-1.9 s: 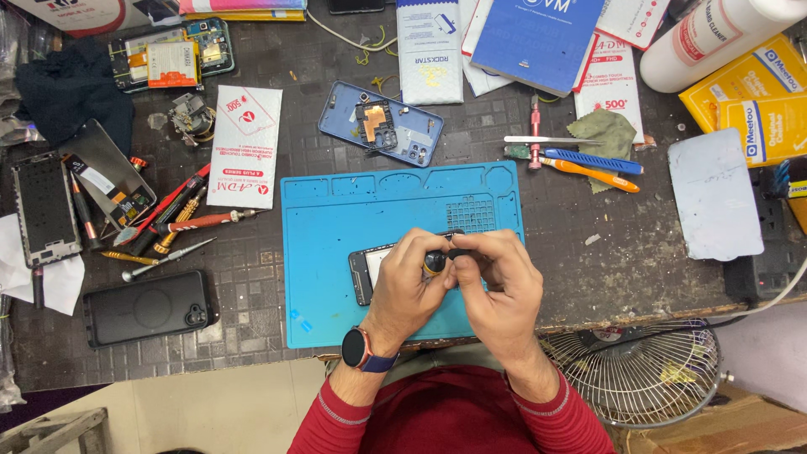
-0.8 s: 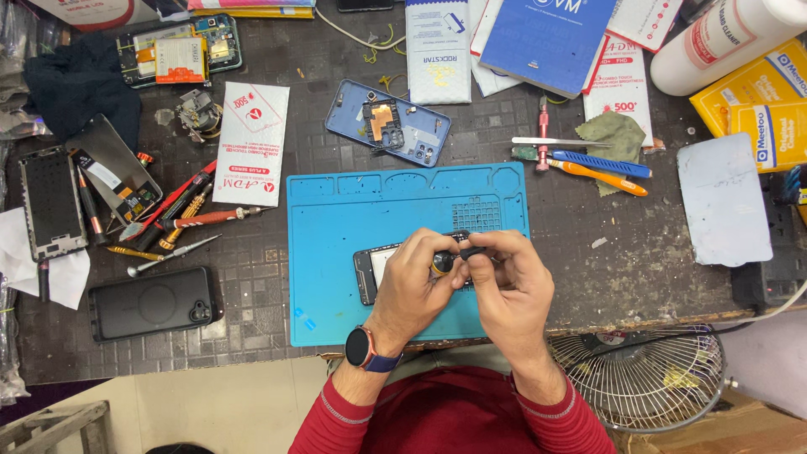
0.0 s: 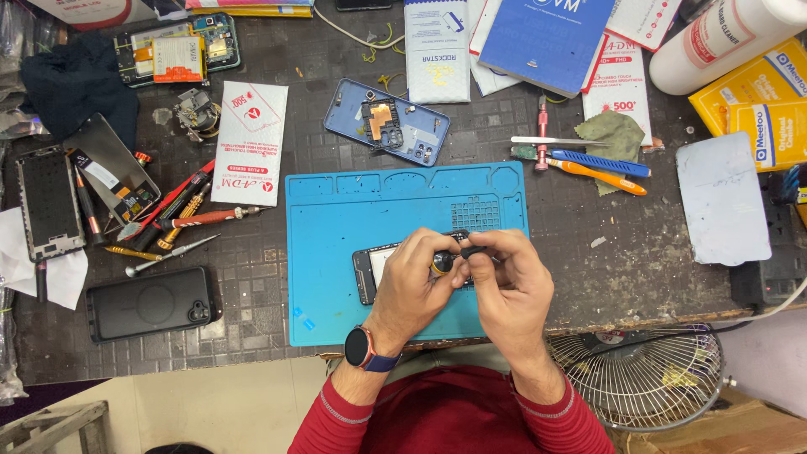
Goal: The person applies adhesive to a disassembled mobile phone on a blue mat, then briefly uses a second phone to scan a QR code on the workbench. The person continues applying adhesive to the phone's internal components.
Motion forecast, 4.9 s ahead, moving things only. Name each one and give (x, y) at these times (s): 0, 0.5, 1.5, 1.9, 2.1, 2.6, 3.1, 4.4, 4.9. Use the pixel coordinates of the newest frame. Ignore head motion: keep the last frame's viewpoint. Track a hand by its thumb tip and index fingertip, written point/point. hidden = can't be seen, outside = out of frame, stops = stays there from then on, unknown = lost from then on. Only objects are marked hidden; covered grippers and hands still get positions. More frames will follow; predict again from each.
yellow and silver glue tube: (443, 262) (443, 263) (442, 268) (584, 215) (600, 218) (593, 214) stops
black glue tube cap: (470, 251) (460, 257) (472, 276) (636, 242) (636, 259) hidden hidden hidden hidden
open phone with white battery: (380, 270) (380, 270) (380, 270) (380, 270) (380, 270) (418, 261) stops
left hand: (466, 261)/(453, 246) (457, 265)/(450, 245) (463, 278)/(429, 233) (433, 264)/(405, 233) (427, 266)/(405, 230) (429, 295)/(406, 233) (429, 295)/(406, 234) (348, 102)/(334, 77) (342, 101)/(339, 93)
right hand: (471, 255)/(474, 239) (463, 259)/(466, 243) (457, 280)/(473, 247) (606, 237)/(646, 232) (608, 245)/(633, 246) (596, 248)/(612, 246) stops

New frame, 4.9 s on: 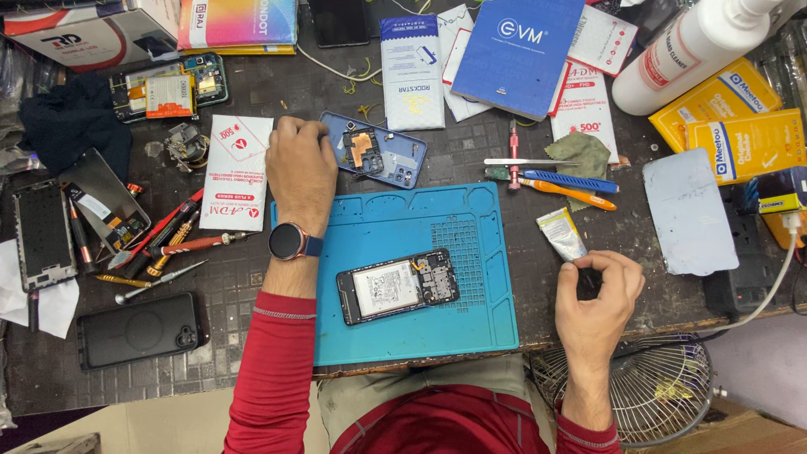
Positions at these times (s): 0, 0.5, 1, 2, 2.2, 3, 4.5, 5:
olive green cloth: (580, 156) (580, 156) (580, 156) (580, 156) (580, 156) (580, 156) (585, 182) (471, 266)
tiny dark phone component: hidden hidden hidden (341, 175) (415, 236) (462, 290) hidden hidden
left hand: (324, 138)/(321, 131) (318, 141)/(312, 146) (317, 140)/(304, 147) (332, 162)/(347, 173) (403, 229)/(416, 236) (447, 289)/(449, 286) (438, 275)/(438, 277) (444, 283)/(446, 283)
right hand: (568, 269)/(579, 267) (569, 271)/(579, 269) (570, 273)/(580, 269) (571, 277)/(598, 273) (510, 288)/(533, 282) (466, 295)/(474, 282) (575, 205)/(590, 203) (488, 266)/(488, 249)

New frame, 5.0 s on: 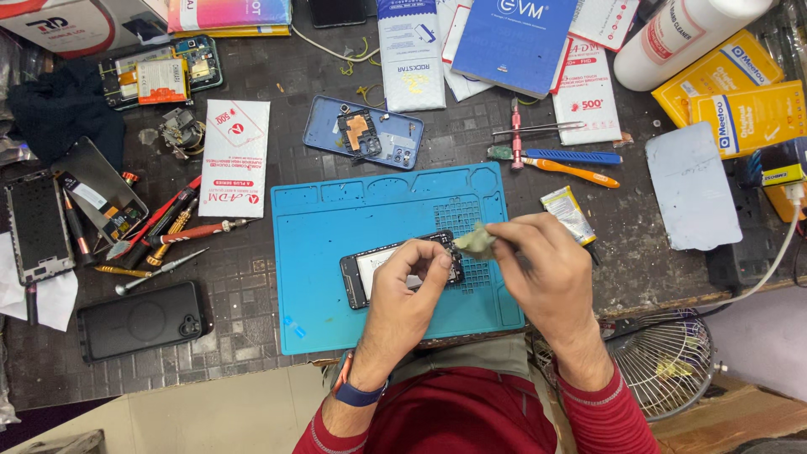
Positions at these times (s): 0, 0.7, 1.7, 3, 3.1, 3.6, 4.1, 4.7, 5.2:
olive green cloth: (475, 241) (597, 169) stops
left hand: (448, 260)/(449, 260) (445, 261)/(453, 263) (454, 260)/(448, 262) (442, 258)/(438, 247) (442, 257)/(438, 247) (442, 257)/(437, 249) (442, 256)/(435, 249) (444, 258)/(435, 252) (441, 257)/(434, 246)
right hand: (492, 240)/(492, 224) (549, 227)/(563, 189) (469, 263)/(474, 247) (457, 248)/(460, 235) (461, 245)/(458, 233) (465, 260)/(458, 248) (462, 261)/(457, 248) (464, 267)/(455, 251) (463, 278)/(452, 253)

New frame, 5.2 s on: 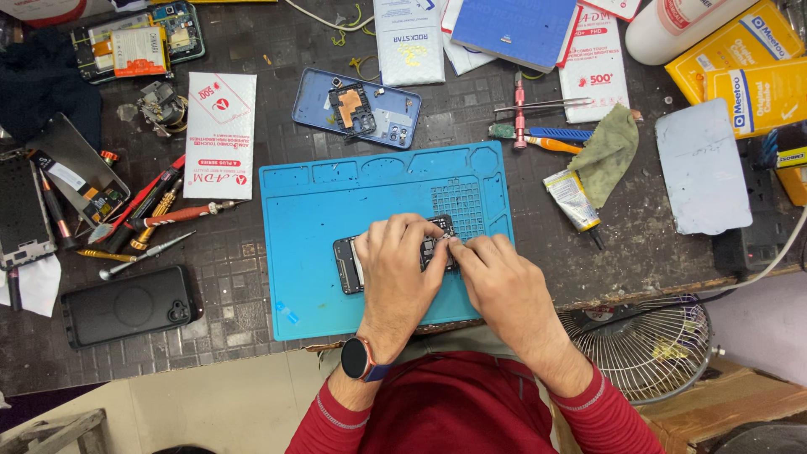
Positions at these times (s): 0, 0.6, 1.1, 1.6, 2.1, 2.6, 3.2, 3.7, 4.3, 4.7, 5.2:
open phone with white battery: (396, 255) (402, 254) (394, 253) (396, 252) (398, 252) (393, 261) (380, 263) (376, 254) (407, 245) (406, 236) (403, 234)
left hand: (443, 244)/(436, 233) (431, 279)/(413, 223) (414, 283)/(399, 222) (416, 284)/(399, 223) (416, 286)/(398, 225) (406, 291)/(400, 236) (366, 287)/(398, 248) (347, 281)/(309, 234) (416, 239)/(431, 204) (406, 226)/(414, 191) (433, 254)/(439, 247)
right hand: (466, 267)/(455, 241) (486, 248)/(480, 231) (469, 249)/(466, 232) (422, 121)/(419, 107) (401, 106)/(410, 97) (433, 122)/(434, 118) (452, 243)/(444, 229) (435, 288)/(423, 261) (430, 301)/(414, 278) (452, 268)/(433, 263) (487, 254)/(504, 243)

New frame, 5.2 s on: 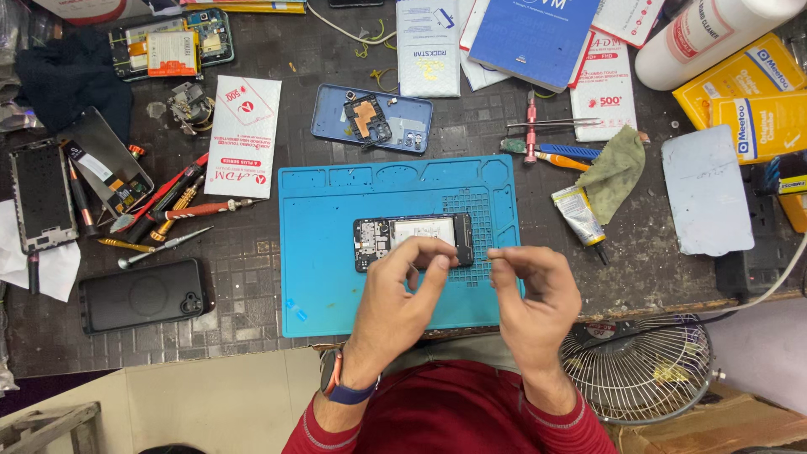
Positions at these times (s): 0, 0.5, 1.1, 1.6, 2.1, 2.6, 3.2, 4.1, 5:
yellow and silver glue tube: (579, 216) (579, 216) (579, 216) (579, 216) (585, 218) (621, 226) (642, 260) hidden hidden
black glue tube cap: (601, 253) (601, 253) (601, 253) (601, 253) (615, 257) (654, 260) (695, 236) hidden (492, 177)
small orange and black flex strip: (487, 255) (486, 295) (483, 278) (463, 270) (337, 219) (348, 223) (350, 224) (355, 222) (349, 220)
left hand: (444, 259)/(449, 253) (473, 290)/(479, 288) (468, 279)/(471, 272) (451, 271)/(448, 267) (328, 219)/(328, 217) (340, 222)/(338, 220) (341, 222)/(341, 220) (350, 223)/(348, 221) (341, 221)/(341, 217)
right hand: (496, 263)/(513, 253) (489, 294)/(519, 310) (489, 280)/(507, 280) (490, 274)/(504, 254) (587, 248)/(617, 235) (640, 254)/(649, 253) (694, 244)/(668, 238) (505, 165)/(510, 157) (536, 167)/(548, 147)

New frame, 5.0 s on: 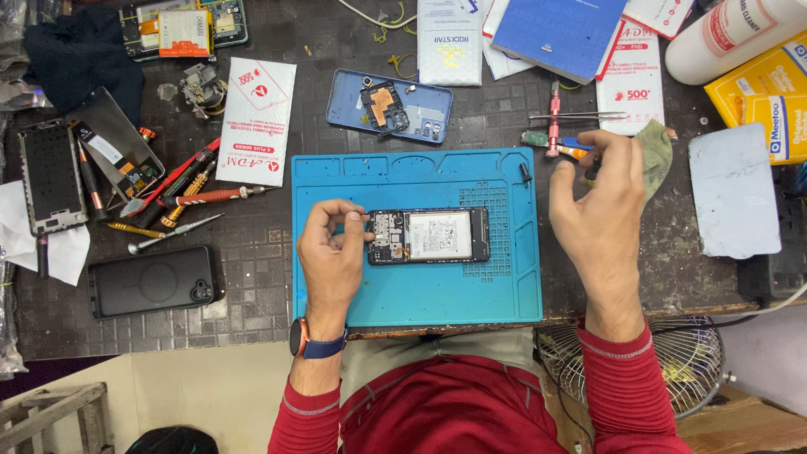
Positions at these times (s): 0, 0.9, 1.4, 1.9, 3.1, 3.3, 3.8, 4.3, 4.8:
yellow and silver glue tube: hidden (567, 164) (438, 240) (424, 244) (426, 247) (428, 249) (425, 248) (482, 254) (489, 250)
small orange and black flex strip: (364, 213) hidden hidden hidden hidden hidden hidden (326, 225) (319, 228)
left hand: (356, 214)/(356, 210) (359, 216)/(360, 213) (360, 216)/(359, 214) (359, 217)/(358, 213) (360, 218)/(359, 214) (360, 218)/(358, 214) (360, 218)/(359, 215) (322, 231)/(317, 231) (310, 237)/(301, 233)
right hand: (565, 166)/(580, 145) (561, 187)/(579, 157) (438, 252)/(439, 233) (424, 251)/(422, 235) (427, 252)/(424, 238) (428, 254)/(427, 240) (425, 252)/(424, 239) (484, 262)/(486, 245) (490, 256)/(491, 239)

